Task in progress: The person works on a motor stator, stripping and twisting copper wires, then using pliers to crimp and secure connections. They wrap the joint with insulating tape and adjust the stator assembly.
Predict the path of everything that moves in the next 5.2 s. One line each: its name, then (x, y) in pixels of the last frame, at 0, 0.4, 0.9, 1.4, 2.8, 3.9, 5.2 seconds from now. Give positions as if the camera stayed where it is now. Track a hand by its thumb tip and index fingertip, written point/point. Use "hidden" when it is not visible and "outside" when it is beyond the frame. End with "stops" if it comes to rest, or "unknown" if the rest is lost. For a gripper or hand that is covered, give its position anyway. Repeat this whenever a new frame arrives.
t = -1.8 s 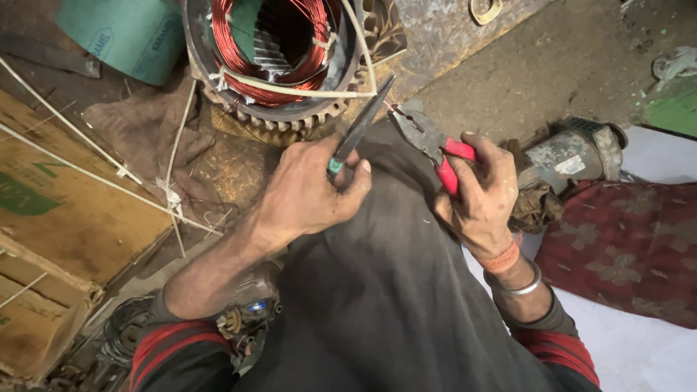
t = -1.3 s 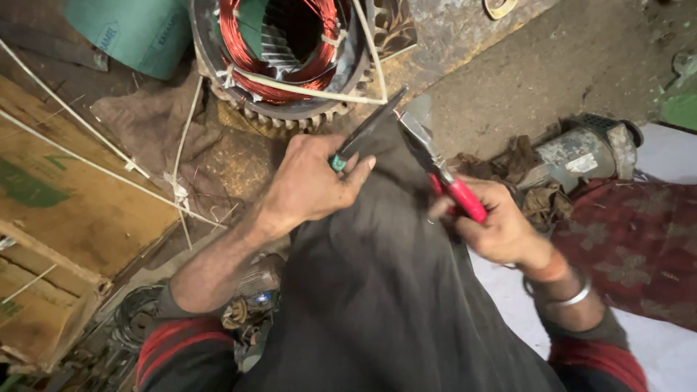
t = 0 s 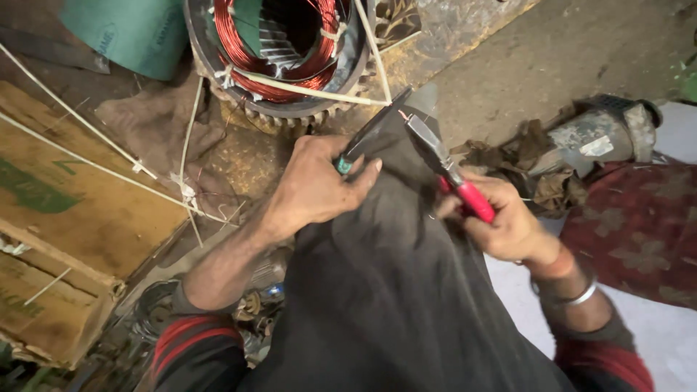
red-handled combination pliers: (450, 174) (460, 172) (451, 163) (446, 174) (456, 156) (460, 160) (477, 155)
green-handled needle-nose pliers: (365, 139) (364, 140) (364, 142) (363, 143) (367, 143) (369, 140) (379, 136)
left hand: (374, 165)/(356, 167) (375, 170)/(352, 171) (375, 177)/(344, 184) (373, 176)/(348, 183) (376, 183)/(346, 187) (378, 178)/(347, 184) (385, 174)/(356, 185)
right hand: (473, 224)/(452, 214) (469, 215)/(461, 183) (456, 200)/(463, 164) (466, 216)/(451, 202) (472, 197)/(477, 155) (517, 218)/(459, 200) (520, 207)/(476, 192)

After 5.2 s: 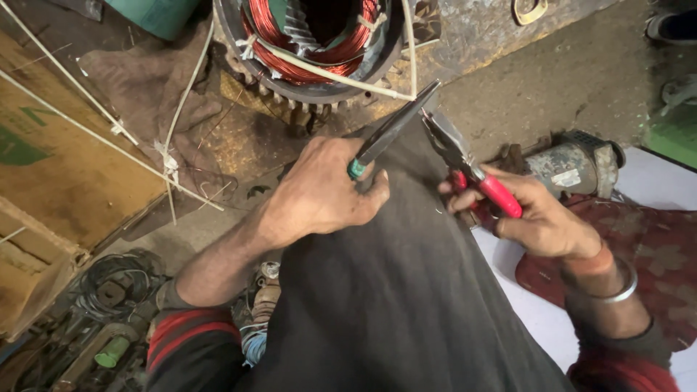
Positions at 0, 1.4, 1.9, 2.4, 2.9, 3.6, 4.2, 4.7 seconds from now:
red-handled combination pliers: (468, 172) (448, 173) (461, 172) (458, 167) (455, 180) (463, 163) (453, 172) (454, 163)
green-handled needle-nose pliers: (382, 139) (362, 142) (370, 139) stops
right hand: (500, 227)/(463, 207) (470, 216)/(455, 191) (469, 215)/(466, 182) (460, 205)/(474, 171) (484, 233)/(457, 224) (469, 195)/(481, 166) (474, 220)/(453, 203) (468, 203)/(464, 165)

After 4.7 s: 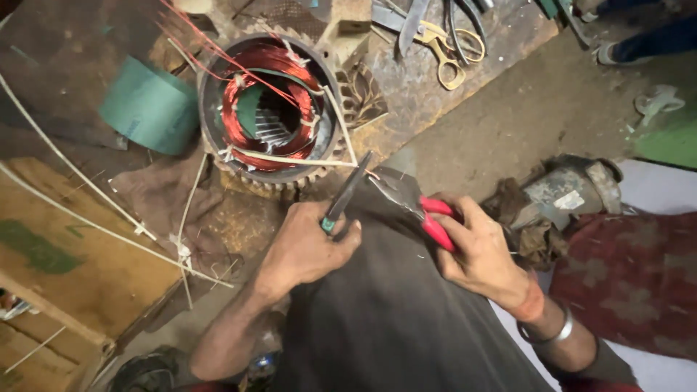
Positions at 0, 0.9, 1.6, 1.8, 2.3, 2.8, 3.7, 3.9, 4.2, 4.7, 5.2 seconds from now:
red-handled combination pliers: (419, 209) (373, 195) (425, 176) (428, 181) (439, 183) (431, 189) (436, 189) (434, 189) (433, 195) (438, 212) (400, 88)
green-handled needle-nose pliers: (343, 199) (287, 187) (318, 183) (323, 188) (351, 176) (350, 178) (350, 179) (349, 178) (351, 178) (356, 181) (368, 176)
left hand: (358, 226)/(327, 236) (320, 222)/(287, 232) (342, 212)/(310, 222) (349, 208)/(317, 219) (368, 202)/(341, 213) (365, 202)/(336, 212) (365, 202)/(336, 213) (365, 200)/(343, 207) (365, 195)/(346, 207) (360, 197)/(345, 189) (363, 187)/(366, 157)
right hand: (441, 242)/(427, 209) (411, 252)/(406, 213) (439, 217)/(433, 184) (440, 214)/(438, 181) (451, 215)/(450, 182) (447, 216)/(445, 185) (446, 217)/(446, 186) (445, 220)/(444, 188) (452, 226)/(441, 204) (480, 251)/(447, 247) (416, 125)/(406, 92)

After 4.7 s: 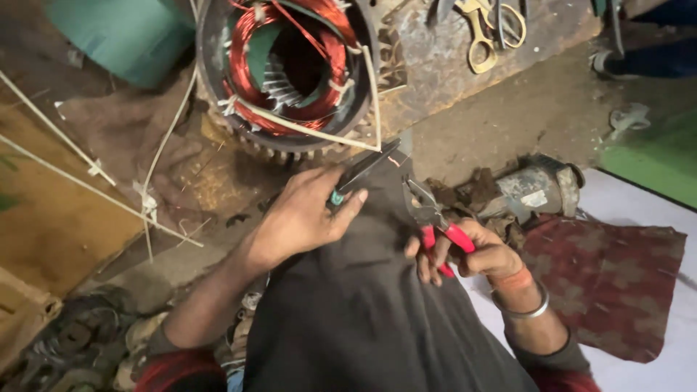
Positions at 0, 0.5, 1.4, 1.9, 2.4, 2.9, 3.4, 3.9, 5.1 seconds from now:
red-handled combination pliers: (435, 224) (420, 80) (454, 46) (457, 27) stops
green-handled needle-nose pliers: (357, 177) (364, 172) outside stops
white-sleeved copper lead wire: (307, 132) (307, 132) (307, 132) (307, 132) (277, 126) (241, 156) (291, 129) (287, 119) (254, 113)
white-sleeved copper lead wire: (376, 98) (376, 98) (376, 98) (378, 87) (381, 76) (348, 114) (381, 100) (415, 84) (398, 101)
left hand: (358, 196)/(342, 182) (358, 179)/(368, 148) (427, 193)/(449, 178) (342, 186)/(362, 151) (367, 175)/(381, 159) (318, 176)/(306, 175) (400, 183)/(382, 139) (416, 138)/(392, 126) (385, 129)/(377, 114)
right hand: (469, 269)/(438, 262) (427, 124)/(426, 87) (485, 60)/(513, 32) (447, 124)/(429, 120) (411, 150)/(377, 148) (374, 157)/(353, 130) (441, 95)/(410, 92) (436, 89)/(418, 79) (421, 107)/(403, 99)

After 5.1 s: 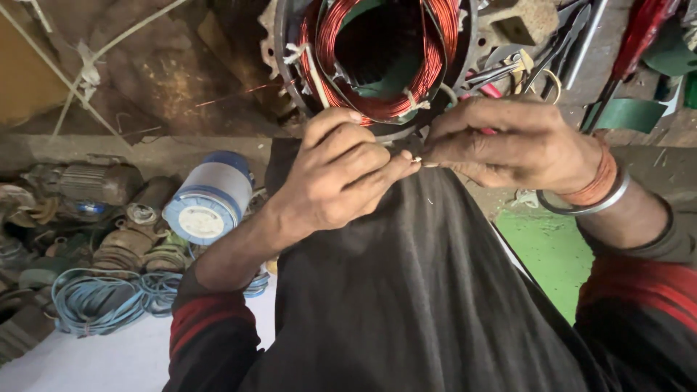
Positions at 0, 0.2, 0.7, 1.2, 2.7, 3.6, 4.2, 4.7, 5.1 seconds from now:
white-sleeved copper lead wire: (433, 156) (424, 147) (414, 159) (408, 156) (399, 150) (403, 149) (404, 148) (404, 145) (405, 141)
left hand: (407, 165)/(412, 154) (385, 164)/(392, 155) (389, 162)/(396, 160) (371, 163)/(384, 157) (377, 161)/(372, 139) (359, 156)/(372, 140) (385, 164)/(373, 141) (380, 157)/(375, 132) (393, 153)/(365, 138)
right hand: (441, 163)/(433, 151) (450, 148)/(435, 135) (438, 161)/(432, 148) (424, 164)/(423, 147) (413, 158)/(412, 140) (423, 149)/(424, 136) (423, 147)/(425, 136) (422, 146)/(425, 131) (418, 141)/(420, 129)

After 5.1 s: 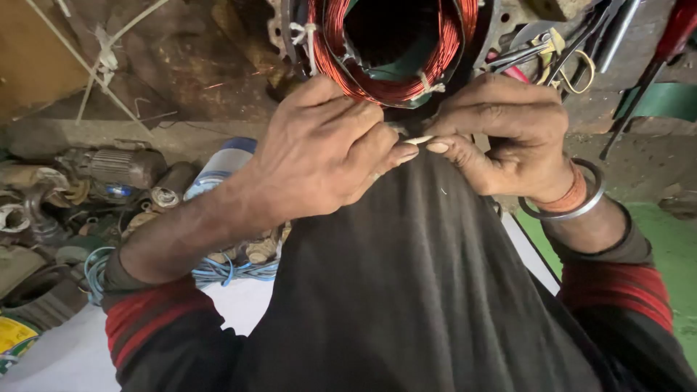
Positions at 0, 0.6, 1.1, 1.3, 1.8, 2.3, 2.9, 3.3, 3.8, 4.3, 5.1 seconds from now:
white-sleeved copper lead wire: (332, 107) (330, 105) (331, 103) (330, 103) (337, 84) (344, 62) (344, 35) (354, 49) (349, 45) (363, 67) (325, 54)
white-sleeved copper lead wire: (419, 139) (419, 136) (423, 134) (423, 130) (425, 126) (443, 49) (435, 38) (434, 48) (430, 45) (430, 64) (420, 63)
left hand: (407, 152)/(379, 137) (406, 151)/(395, 127) (402, 168)/(392, 134) (392, 146)/(393, 123) (399, 150)/(381, 116) (341, 89)/(340, 43) (348, 43)/(332, 20) (359, 54)/(341, 34) (371, 82)/(365, 35) (384, 78)/(384, 53) (338, 69)/(331, 37)
right hand: (433, 140)/(435, 128) (436, 133)/(441, 118) (434, 133)/(440, 115) (440, 129)/(444, 111) (444, 123)/(451, 99) (511, 25)/(517, 11) (505, 44)/(512, 29) (484, 46)/(501, 37) (479, 43)/(491, 32) (470, 57)/(479, 41) (478, 61)/(479, 50)

